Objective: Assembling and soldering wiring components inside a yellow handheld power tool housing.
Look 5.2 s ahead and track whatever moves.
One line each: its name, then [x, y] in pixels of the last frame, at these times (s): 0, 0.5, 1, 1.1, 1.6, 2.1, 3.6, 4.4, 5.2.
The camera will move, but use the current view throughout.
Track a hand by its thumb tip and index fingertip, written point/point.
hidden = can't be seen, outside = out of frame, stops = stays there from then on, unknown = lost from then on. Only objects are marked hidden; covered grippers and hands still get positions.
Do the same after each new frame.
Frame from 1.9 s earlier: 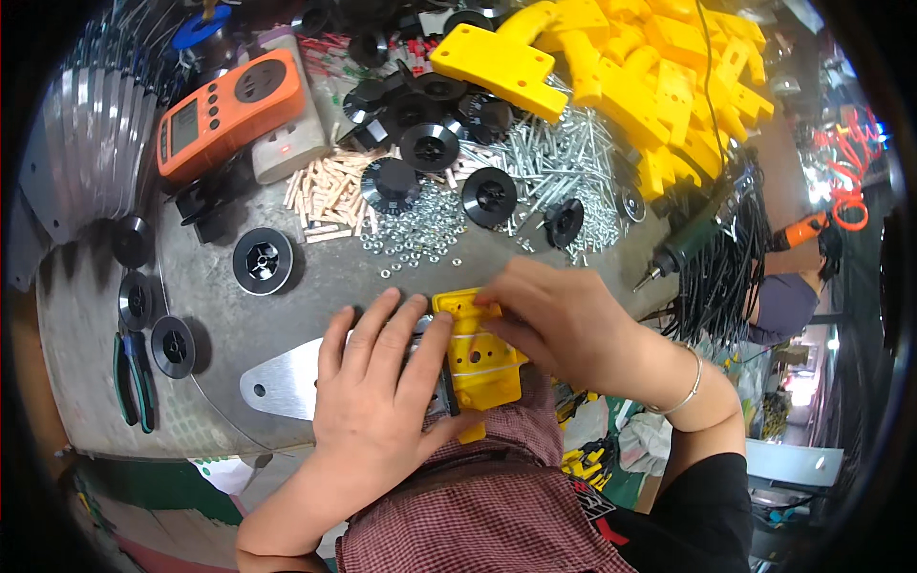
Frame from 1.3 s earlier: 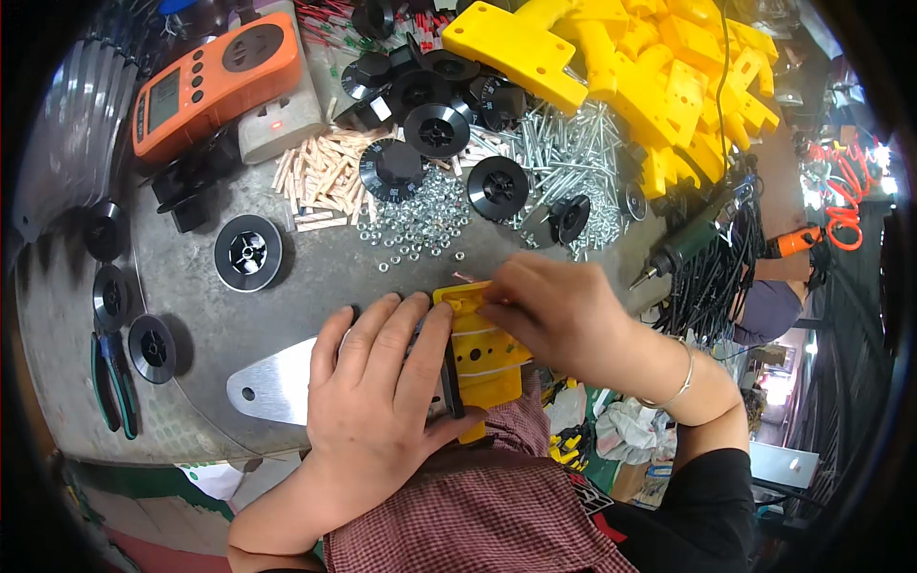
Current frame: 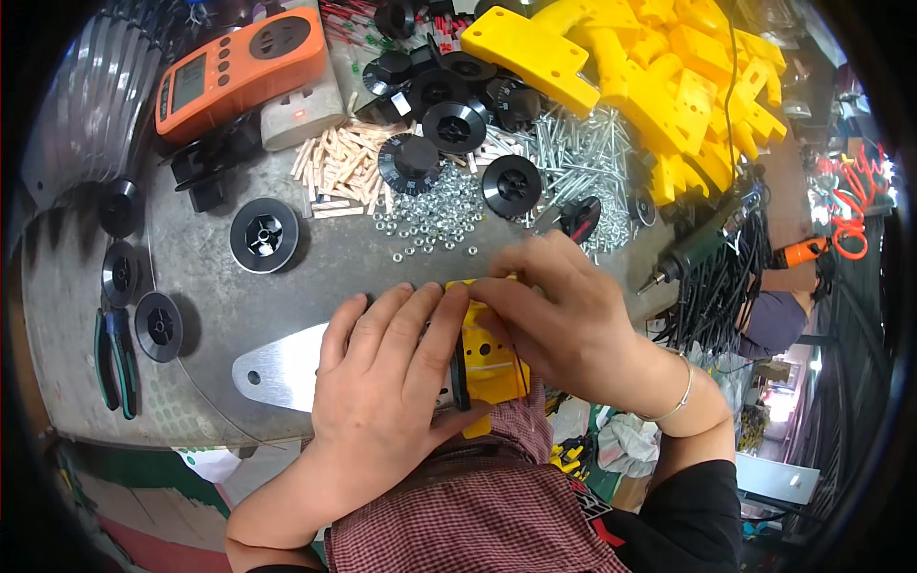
yellow housing half with handle: [493, 355] [495, 365] [515, 352] [510, 374] [526, 437] [528, 448] [502, 361] stops
tapered metal heating plate with white leads: [298, 367] [301, 372] [289, 384] [295, 390] [347, 416] [336, 428] [316, 393] stops
indicator lights with red and black wires: [510, 344] [466, 339] [505, 398] [505, 449] [536, 538] [506, 556] [439, 260] [480, 264] [478, 288]
left hand: [467, 411]/[450, 293] [474, 422]/[453, 298] [471, 422]/[451, 350] [491, 462]/[468, 388] [463, 465]/[480, 423] [505, 495]/[502, 442] [410, 269]/[391, 152] [494, 307]/[504, 296] [445, 320]/[451, 311]
right hand: [508, 326]/[492, 290] [501, 323]/[499, 306] [589, 352]/[593, 318] [569, 417]/[573, 382] [566, 439]/[588, 428] [499, 353]/[462, 355] [442, 295]/[451, 274] [533, 303]/[538, 296] [486, 335]/[488, 312]

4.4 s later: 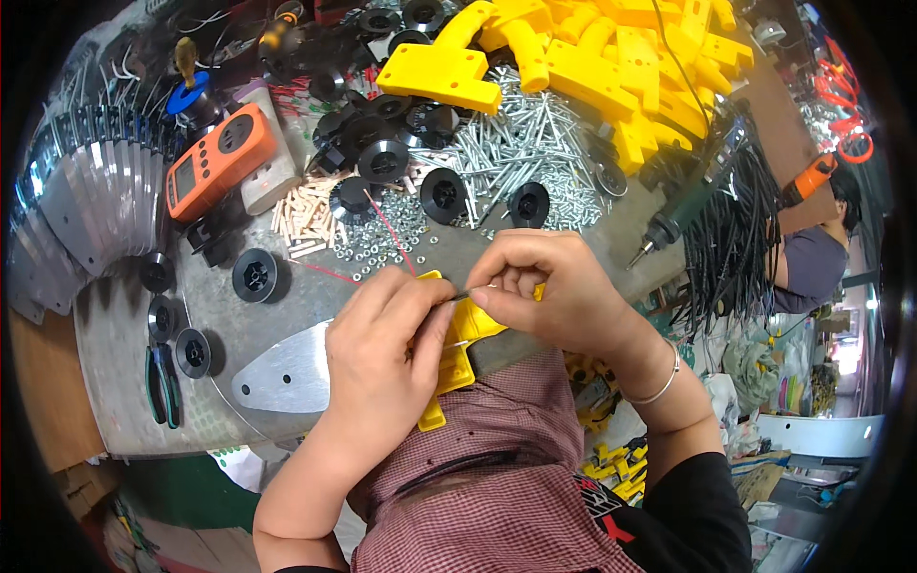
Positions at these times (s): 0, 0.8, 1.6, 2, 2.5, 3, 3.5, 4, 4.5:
indicator lights with red and black wires: [407, 266] [412, 287] [414, 287] [417, 287] [413, 288] [416, 287] [409, 293] stops
left hand: [438, 303]/[440, 291] [395, 320]/[395, 310] [422, 332]/[422, 315] [415, 329]/[416, 317] [416, 332]/[417, 321] [420, 328]/[421, 318] [337, 302]/[319, 298] [382, 358]/[386, 351] [429, 352]/[448, 338]
right hand: [478, 294]/[483, 287] [445, 331]/[442, 309] [450, 318]/[460, 313] [436, 335]/[453, 300] [446, 318]/[452, 313] [449, 339]/[466, 336] [473, 361]/[478, 353] [482, 341]/[481, 331] [480, 360]/[475, 344]

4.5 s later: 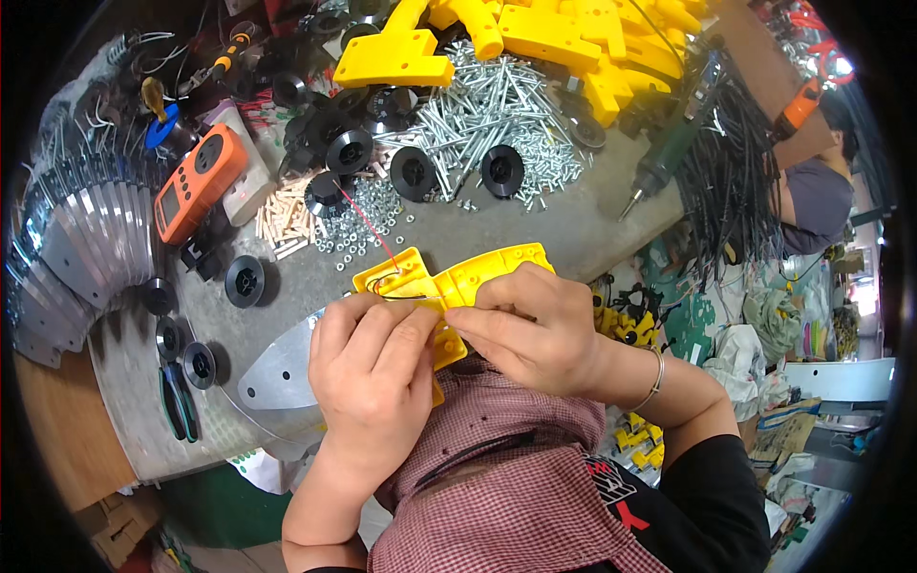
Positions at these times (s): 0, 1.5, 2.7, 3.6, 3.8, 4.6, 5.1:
black power cord: hidden hidden [734, 113] [786, 241] [686, 260] [599, 272] [579, 254]
left hand: [416, 332]/[429, 314] [419, 339]/[427, 326] [365, 378]/[285, 306] [610, 374]/[614, 266] [539, 400]/[552, 361] [393, 367]/[387, 333] [278, 252]/[277, 240]
right hand: [470, 334]/[460, 317] [448, 332]/[452, 329] [732, 96]/[736, 94] unknown

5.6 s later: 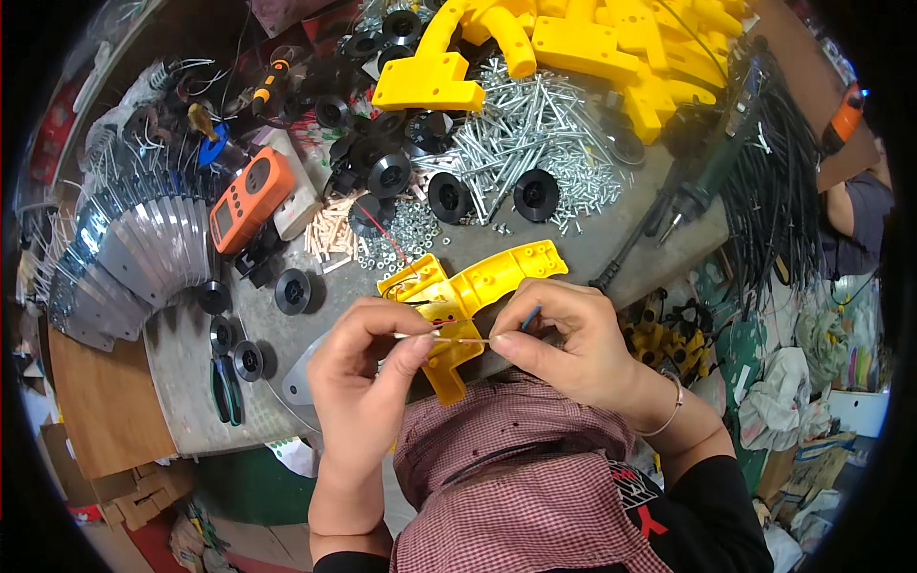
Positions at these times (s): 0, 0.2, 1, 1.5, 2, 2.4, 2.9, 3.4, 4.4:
black power cord: [608, 278] [609, 277] [613, 282] [624, 287] [604, 264] [582, 261] [578, 248] [572, 261] [589, 269]
small cream insulating sleeve: [413, 335] [414, 336] [482, 362] hidden hidden hidden hidden hidden hidden
left hand: [433, 342]/[425, 326] [427, 341]/[419, 327] [489, 368]/[481, 339] [453, 437]/[449, 411] [429, 326]/[425, 316] [427, 319]/[419, 315] [435, 330]/[428, 316] [433, 342]/[432, 330] [439, 347]/[437, 335]
right hand: [494, 344]/[500, 334] [497, 344]/[506, 335] [513, 366]/[524, 339] [526, 382]/[526, 368] [476, 300]/[474, 297] [453, 312]/[456, 304] [461, 318]/[470, 311] [462, 323]/[472, 319] [467, 345]/[479, 331]

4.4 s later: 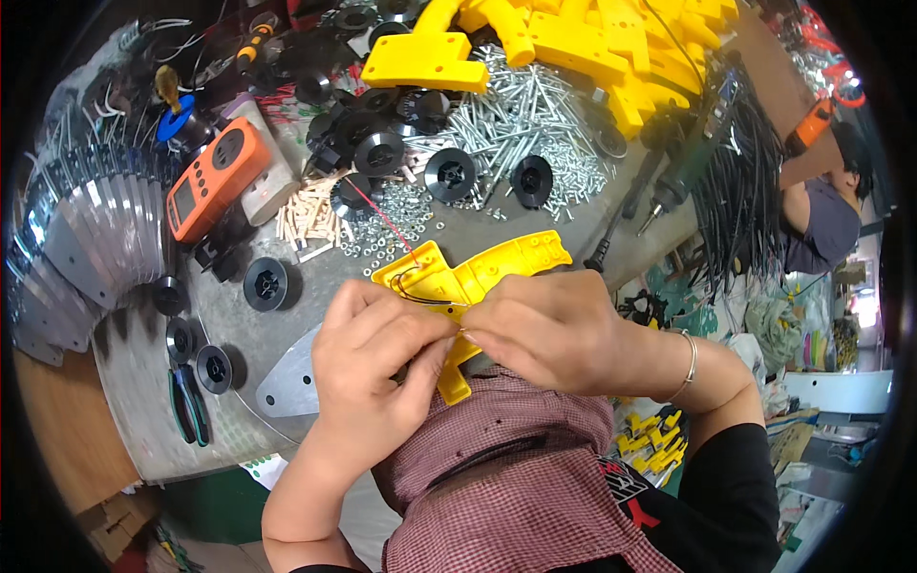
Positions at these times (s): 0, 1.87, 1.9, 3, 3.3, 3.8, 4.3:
indicator lights with red and black wires: [410, 272] [408, 240] [410, 237] [465, 282] [473, 284] [486, 291] [490, 294]
black power cord: [599, 255] [587, 266] [587, 266] [617, 213] [595, 228] stops
left hand: [442, 343]/[445, 329] [412, 232]/[390, 230] [418, 232]/[399, 229] [486, 289]/[478, 271] [470, 286]/[471, 275] [475, 296]/[478, 287] [476, 299]/[481, 287]
right hand: [476, 337]/[488, 323] [531, 263]/[533, 255] [530, 262]/[531, 254] [509, 271]/[519, 268] [500, 283]/[508, 303] [507, 285]/[512, 295] [509, 295]/[519, 271]

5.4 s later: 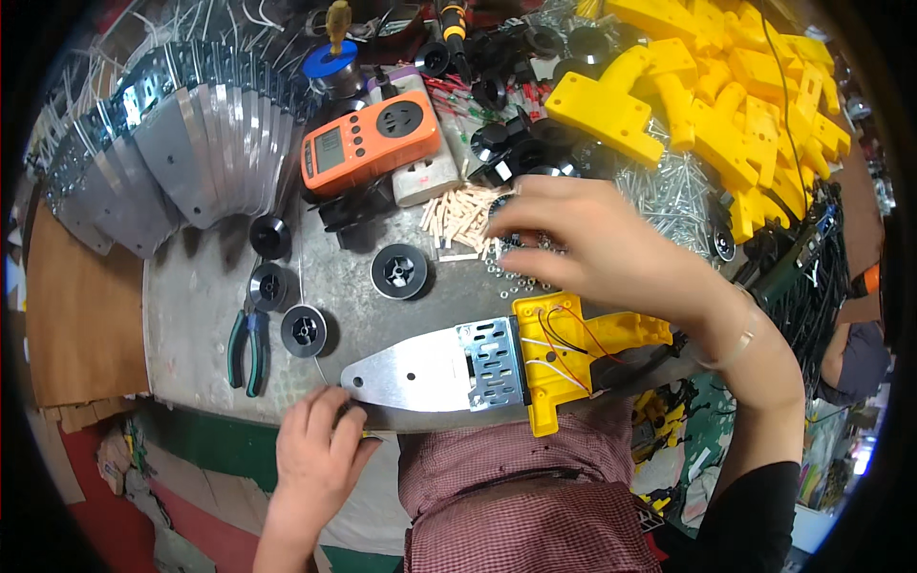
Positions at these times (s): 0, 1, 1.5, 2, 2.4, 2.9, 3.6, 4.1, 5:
black and yellow soldering iron: [453, 26] [453, 26] [460, 40] [808, 179] [804, 339] [790, 325] [789, 310] [789, 300] [781, 312]
thin silver solder wire: [324, 375] hidden hidden [399, 324] [431, 288] [441, 308] [430, 290] [420, 281] [441, 284]
left hand: [373, 446]/[367, 413] [430, 365]/[443, 347] [441, 368]/[449, 347] [457, 375]/[478, 361] [533, 358]/[574, 347] [545, 347]/[579, 331] [536, 332]/[576, 316] [551, 332]/[582, 310] [543, 329]/[582, 310]
right hand: [518, 266]/[518, 238] outside [492, 77]/[457, 29] [836, 96]/[824, 79] [799, 268]/[768, 265] [774, 267]/[758, 267] [760, 263]/[748, 263] stops

